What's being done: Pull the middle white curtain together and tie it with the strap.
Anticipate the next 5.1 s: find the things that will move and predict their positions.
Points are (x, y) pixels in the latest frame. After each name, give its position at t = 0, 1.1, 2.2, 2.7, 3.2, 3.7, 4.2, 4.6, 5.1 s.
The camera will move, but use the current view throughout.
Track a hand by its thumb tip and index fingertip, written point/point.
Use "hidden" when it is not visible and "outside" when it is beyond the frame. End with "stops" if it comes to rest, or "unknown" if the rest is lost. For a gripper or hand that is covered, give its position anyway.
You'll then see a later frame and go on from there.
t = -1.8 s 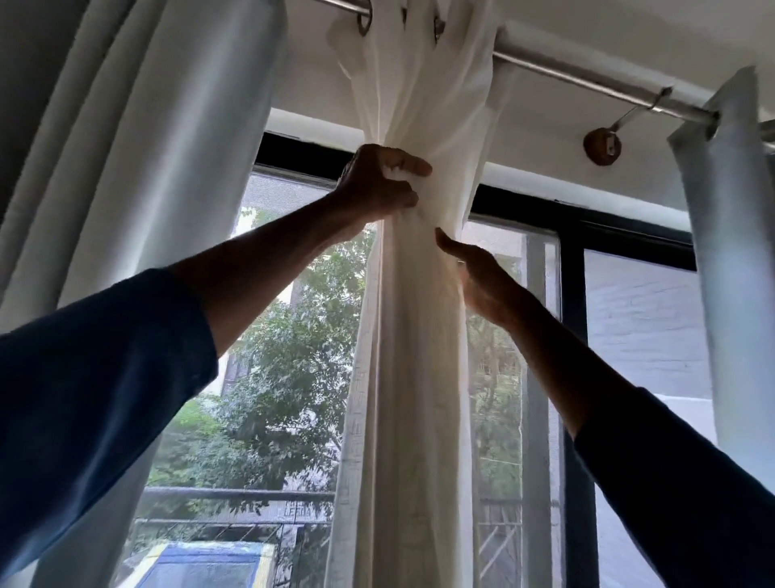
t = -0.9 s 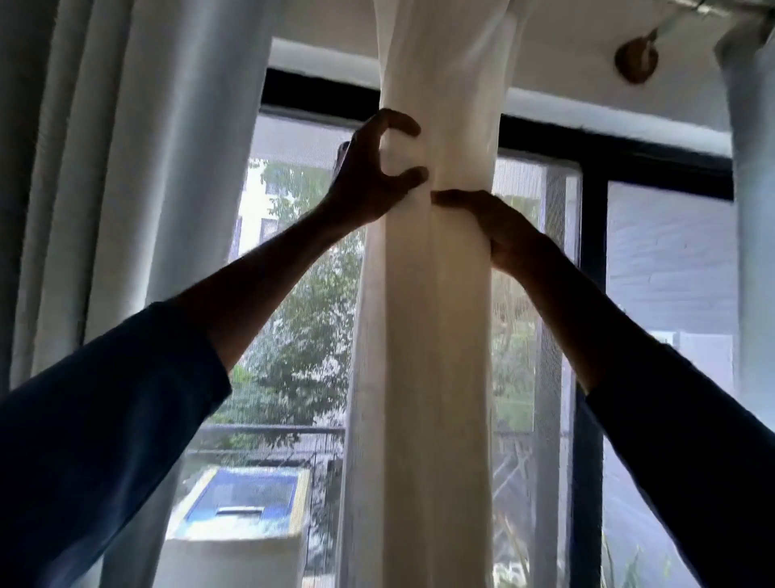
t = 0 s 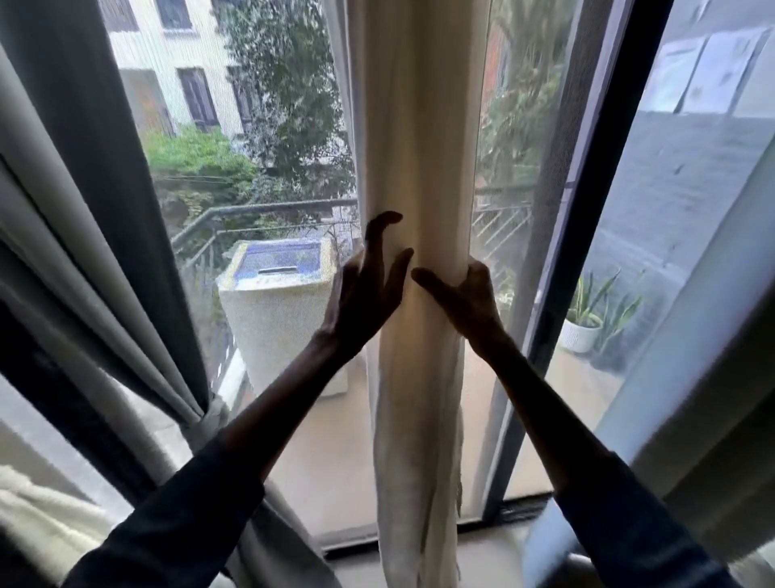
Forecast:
white sheer curtain: (418, 267) (420, 313) (430, 297) (436, 302) (416, 312) (412, 310) (419, 306) (421, 307) (415, 306)
white fabric tie strap: hidden hidden hidden (374, 475) (380, 463) (355, 497) (409, 417) (405, 461) (412, 465)
left hand: (406, 251)/(391, 214) (428, 367)/(413, 367) (385, 391)/(383, 375) (408, 426)/(404, 426) (412, 411)/(397, 420) (401, 412)/(393, 428) (397, 406)/(408, 413) (424, 407)/(400, 383) (422, 395)/(414, 388)
right hand: (415, 270)/(426, 260) (431, 384)/(432, 394) (422, 371)/(421, 367) (439, 376)/(436, 375) (413, 392)/(412, 396) (408, 403)/(416, 408) (425, 401)/(429, 398) (423, 394)/(424, 395) (429, 397)/(436, 372)

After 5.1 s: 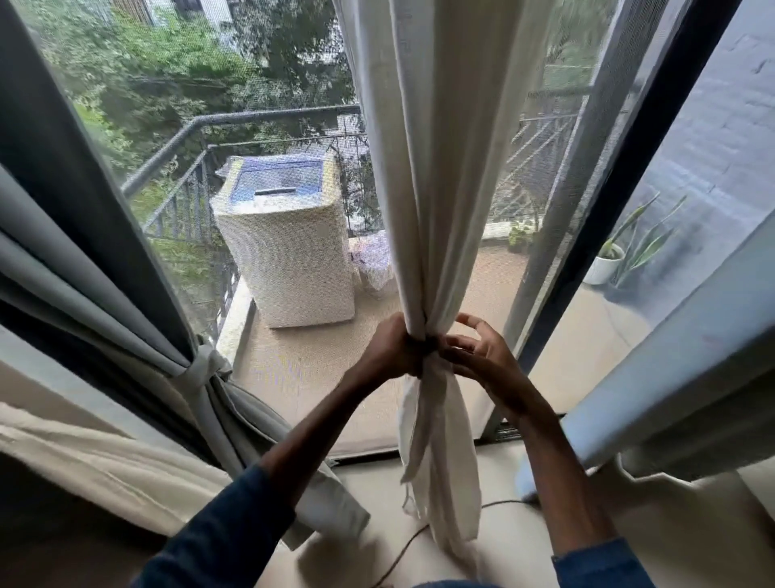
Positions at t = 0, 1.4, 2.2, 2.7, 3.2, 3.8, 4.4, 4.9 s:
white sheer curtain: (430, 242) (414, 237) (420, 247) (427, 241) (434, 235) (431, 233) (429, 246) (432, 246)
white fabric tie strap: (420, 418) (432, 360) (458, 346) (432, 352) (408, 357) (427, 357) (444, 361) (439, 360)
left hand: (434, 345)/(425, 336) (416, 321)/(399, 319) (423, 346)/(411, 339) unknown
right hand: (443, 350)/(451, 319) (419, 363)/(429, 352) (490, 333)/(471, 327) unknown

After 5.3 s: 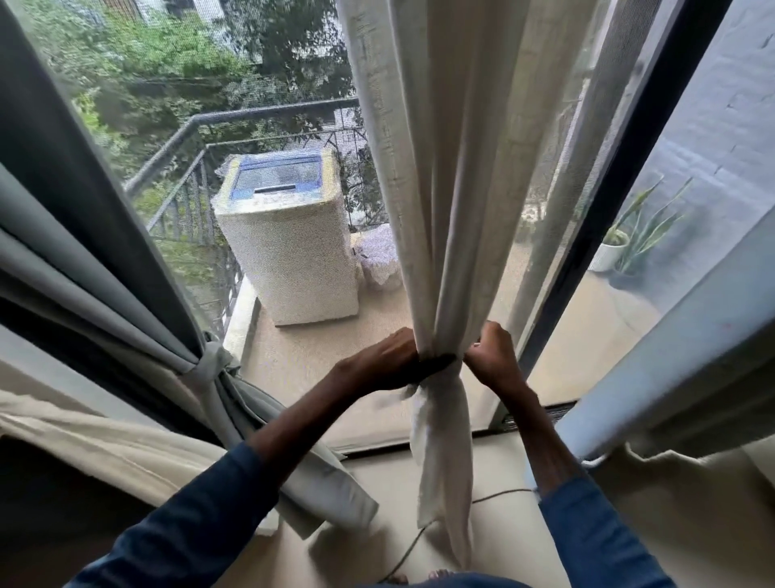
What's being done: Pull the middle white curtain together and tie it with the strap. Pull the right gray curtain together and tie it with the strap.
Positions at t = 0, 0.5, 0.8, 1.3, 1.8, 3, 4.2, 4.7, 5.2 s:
white sheer curtain: (436, 238) (439, 238) (434, 236) (426, 233) (432, 232) (429, 239) (423, 237) (396, 208) (396, 208)
white fabric tie strap: (442, 350) (437, 350) (434, 358) (433, 334) (438, 330) (430, 346) (422, 348) (432, 339) hidden

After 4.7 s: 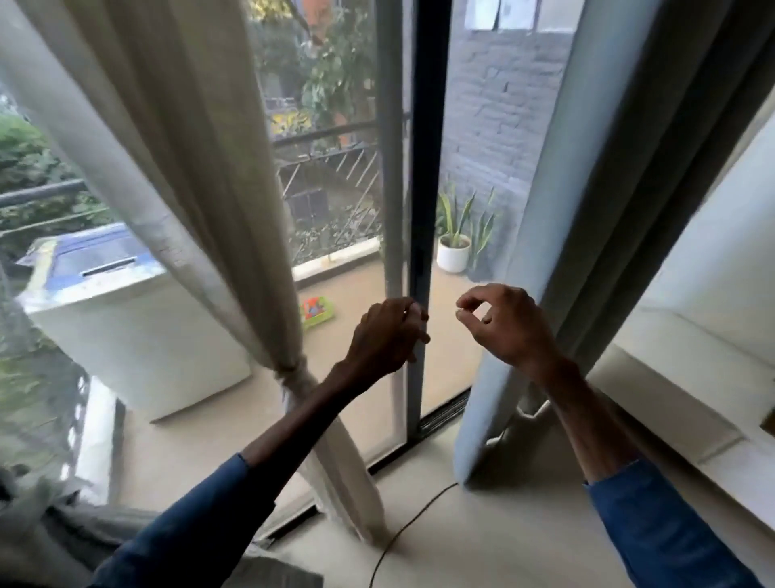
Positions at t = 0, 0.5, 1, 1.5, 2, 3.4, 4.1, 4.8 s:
gray eyelet curtain: (618, 194) (618, 194) (618, 194) outside outside outside outside outside
left hand: (416, 310)/(427, 327) (642, 104)/(619, 126) outside outside unknown
right hand: (460, 312)/(461, 307) (683, 117)/(676, 110) outside outside outside outside outside outside

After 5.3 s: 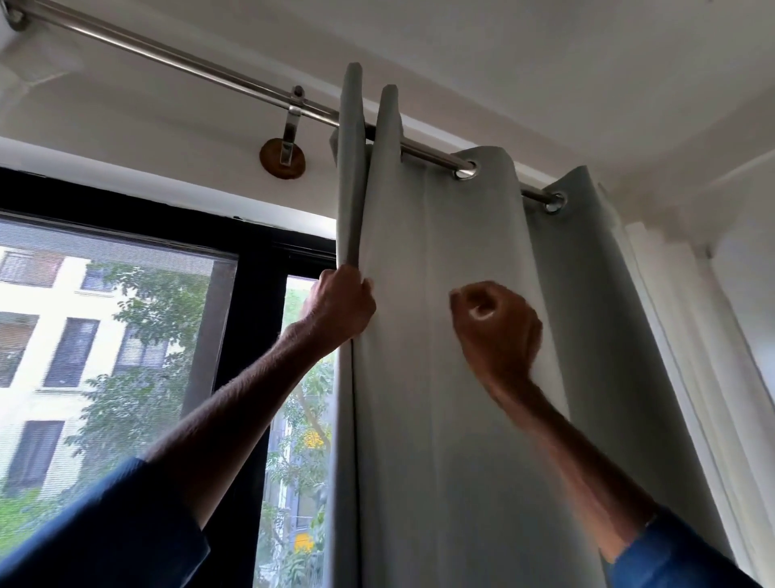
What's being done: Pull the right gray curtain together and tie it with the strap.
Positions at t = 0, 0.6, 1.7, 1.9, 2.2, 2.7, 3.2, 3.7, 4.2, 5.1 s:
gray eyelet curtain: (496, 364) (480, 364) (454, 365) (458, 368) (459, 379) (466, 373) (471, 357) (437, 355) (420, 355) (442, 359)
left hand: (370, 280)/(354, 295) (369, 275)/(352, 303) (360, 297)/(365, 258) (367, 301)/(389, 248) (393, 321)/(378, 323) (411, 308)/(388, 305) (398, 304)/(388, 295) (397, 306)/(384, 309) (403, 323)/(380, 323) (439, 299)/(417, 331)
right hand: (456, 294)/(464, 303) (496, 309)/(500, 316) (417, 322)/(437, 337) (413, 313)/(437, 338) (416, 324)/(431, 342) (407, 343)/(404, 352) (510, 328)/(577, 320) (454, 307)/(453, 307) (421, 327)/(425, 344) (436, 353)/(430, 371)

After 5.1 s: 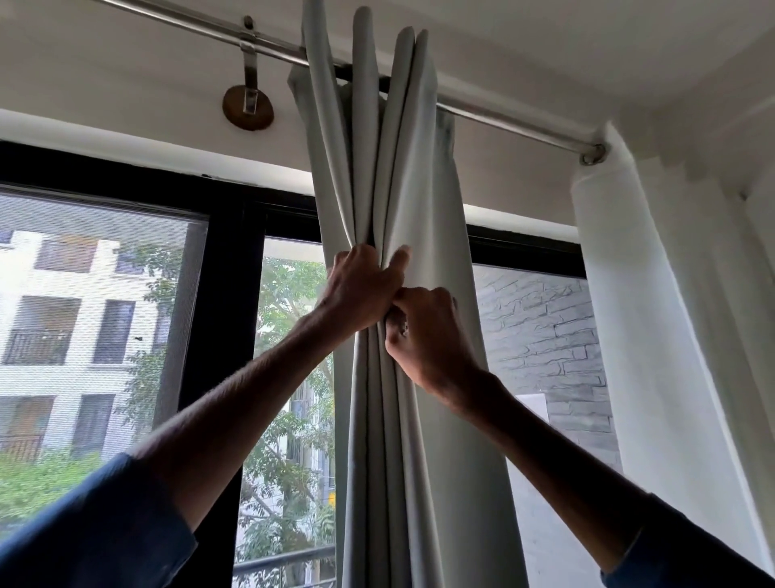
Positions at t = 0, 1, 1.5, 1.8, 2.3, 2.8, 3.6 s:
gray eyelet curtain: (406, 309) (385, 321) (387, 328) (379, 327) (383, 329) (379, 341) (416, 425)
left hand: (402, 244)/(380, 281) (359, 279)/(345, 274) (394, 291)/(388, 281) (380, 277)/(375, 298) (386, 297)/(375, 284) (373, 287)/(361, 268) (398, 394)/(369, 374)
right hand: (397, 303)/(392, 322) (426, 314)/(432, 318) (399, 325)/(394, 316) (381, 345)/(372, 314) (407, 327)/(418, 302) (393, 305)/(366, 316) (428, 433)/(436, 411)

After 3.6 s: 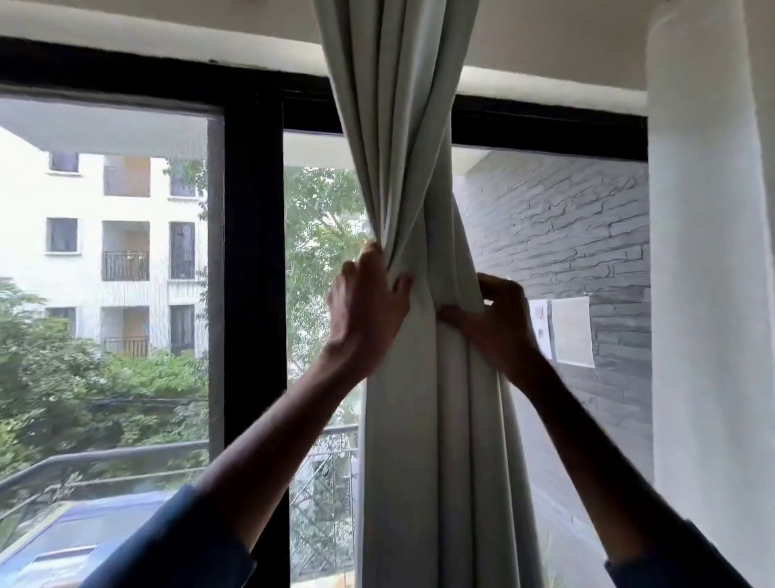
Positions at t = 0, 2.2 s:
gray eyelet curtain: (426, 303) outside
left hand: (409, 274)/(380, 256) (427, 587)/(411, 553)
right hand: (439, 310)/(447, 291) outside

